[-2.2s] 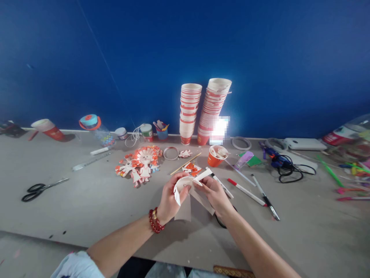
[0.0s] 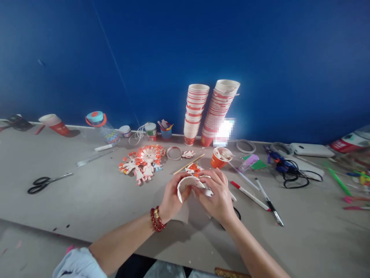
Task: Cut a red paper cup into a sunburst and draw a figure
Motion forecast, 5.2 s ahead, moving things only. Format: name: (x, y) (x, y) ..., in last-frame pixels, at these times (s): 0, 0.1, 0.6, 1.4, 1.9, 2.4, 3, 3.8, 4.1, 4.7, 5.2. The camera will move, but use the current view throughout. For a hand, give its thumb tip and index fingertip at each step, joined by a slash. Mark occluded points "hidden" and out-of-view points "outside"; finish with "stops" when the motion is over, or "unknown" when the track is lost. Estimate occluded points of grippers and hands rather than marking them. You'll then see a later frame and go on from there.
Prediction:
left hand: (192, 185)/(192, 178) (193, 188)/(193, 179) (195, 189)/(195, 179) stops

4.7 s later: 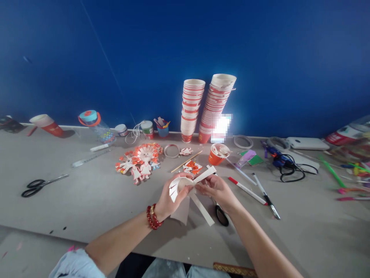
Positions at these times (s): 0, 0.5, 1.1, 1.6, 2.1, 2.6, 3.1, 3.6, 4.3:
right hand: (195, 184)/(194, 180) (196, 184)/(196, 182) (196, 182)/(195, 183) (195, 181)/(198, 187) (196, 180)/(199, 186) (196, 180)/(197, 185) (196, 180)/(199, 185) (197, 180)/(199, 182) (203, 181)/(204, 173)

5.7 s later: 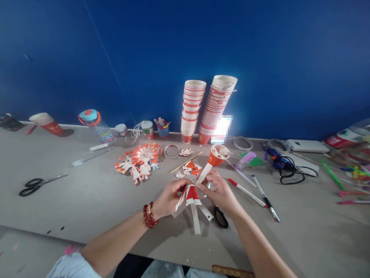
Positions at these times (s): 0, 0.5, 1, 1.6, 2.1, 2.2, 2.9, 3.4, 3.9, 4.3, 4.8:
left hand: (196, 194)/(196, 192) (194, 196)/(195, 195) (192, 191)/(193, 187) (195, 194)/(197, 191) (197, 196)/(194, 197) (198, 197)/(194, 198) (197, 199)/(194, 199) (196, 199)/(194, 199) (194, 196)/(193, 196) (195, 195)/(195, 196) (192, 191)/(189, 184)
right hand: (198, 183)/(202, 190) (198, 185)/(196, 184) (208, 175)/(210, 170) (196, 187)/(195, 190) (195, 187)/(200, 193) (195, 187)/(200, 193) (196, 188)/(203, 194) (197, 188)/(201, 193) (196, 185)/(201, 191) (197, 185)/(198, 182) (203, 184)/(199, 182)

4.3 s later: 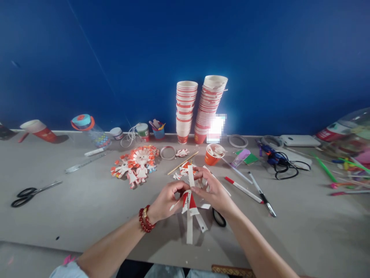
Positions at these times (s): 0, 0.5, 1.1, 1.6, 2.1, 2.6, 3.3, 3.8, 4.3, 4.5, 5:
red and white paper cup cut into strips: (190, 198) (189, 195) (183, 184) (181, 179) (186, 184) (191, 181) (189, 181) (189, 181) (189, 179) (185, 179) (183, 177)
left hand: (191, 196)/(191, 197) (188, 192)/(186, 185) (177, 178)/(181, 175) (173, 176)/(175, 171) (182, 182)/(180, 175) (181, 182)/(181, 182) (180, 180)/(180, 182) (181, 179)/(181, 180) (179, 179)/(180, 177) (176, 175)/(178, 175) (174, 174)/(173, 181)
right hand: (193, 186)/(194, 182) (199, 184)/(195, 182) (207, 170)/(204, 163) (187, 196)/(182, 186) (187, 188)/(186, 186) (194, 183)/(193, 187) (191, 184)/(190, 184) (191, 183)/(190, 186) (192, 184)/(189, 184) (188, 190)/(185, 186) (216, 187)/(223, 197)

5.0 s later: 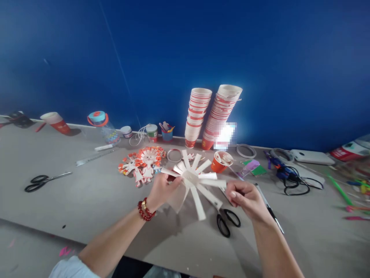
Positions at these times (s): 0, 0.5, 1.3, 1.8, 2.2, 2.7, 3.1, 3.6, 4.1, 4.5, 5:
red and white paper cup cut into strips: (190, 181) (190, 189) (192, 203) (193, 202) stops
left hand: (181, 177)/(179, 184) (182, 182)/(185, 182) (190, 194)/(190, 197) (191, 193)/(191, 195) (192, 193)/(193, 193) (193, 192)/(192, 191) (192, 190)/(193, 188) (191, 190)/(196, 187) (193, 190)/(193, 194) (193, 190)/(195, 192) (193, 193)/(195, 192)
right hand: (224, 195)/(230, 206) (221, 177)/(226, 169) (196, 195)/(194, 195) (196, 193)/(195, 196) (195, 193)/(194, 195) (197, 193)/(194, 194) (197, 192)/(194, 194) (196, 192)/(193, 194) (196, 191)/(194, 194) (195, 191)/(195, 194) (197, 190)/(194, 190)

